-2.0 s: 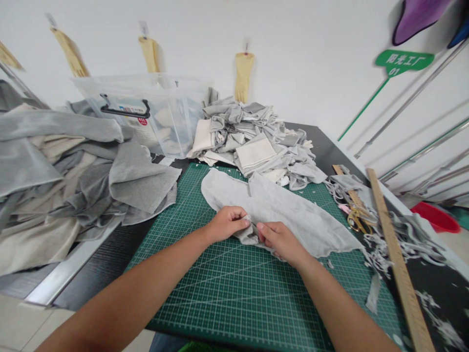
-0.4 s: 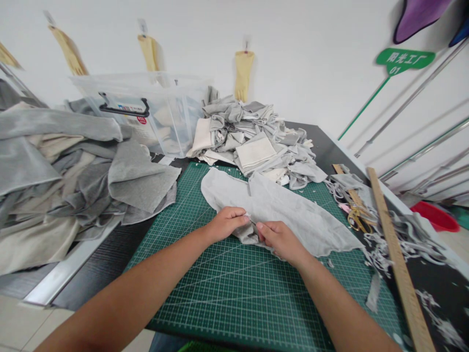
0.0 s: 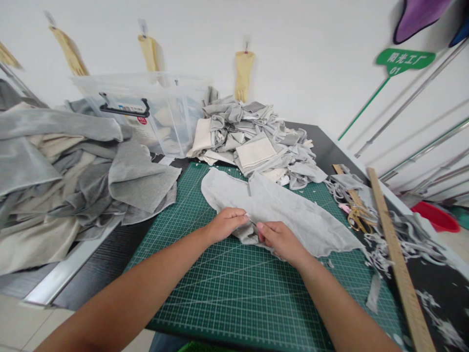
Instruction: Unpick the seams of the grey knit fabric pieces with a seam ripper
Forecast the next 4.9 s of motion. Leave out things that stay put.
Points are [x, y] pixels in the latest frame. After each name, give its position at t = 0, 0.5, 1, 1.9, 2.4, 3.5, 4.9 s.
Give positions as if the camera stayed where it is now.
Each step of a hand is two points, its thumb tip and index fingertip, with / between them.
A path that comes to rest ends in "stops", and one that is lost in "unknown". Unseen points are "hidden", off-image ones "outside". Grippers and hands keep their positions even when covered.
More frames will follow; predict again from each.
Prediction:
left hand: [250, 218]/[240, 227] [251, 224]/[248, 221] [251, 222]/[247, 224] stops

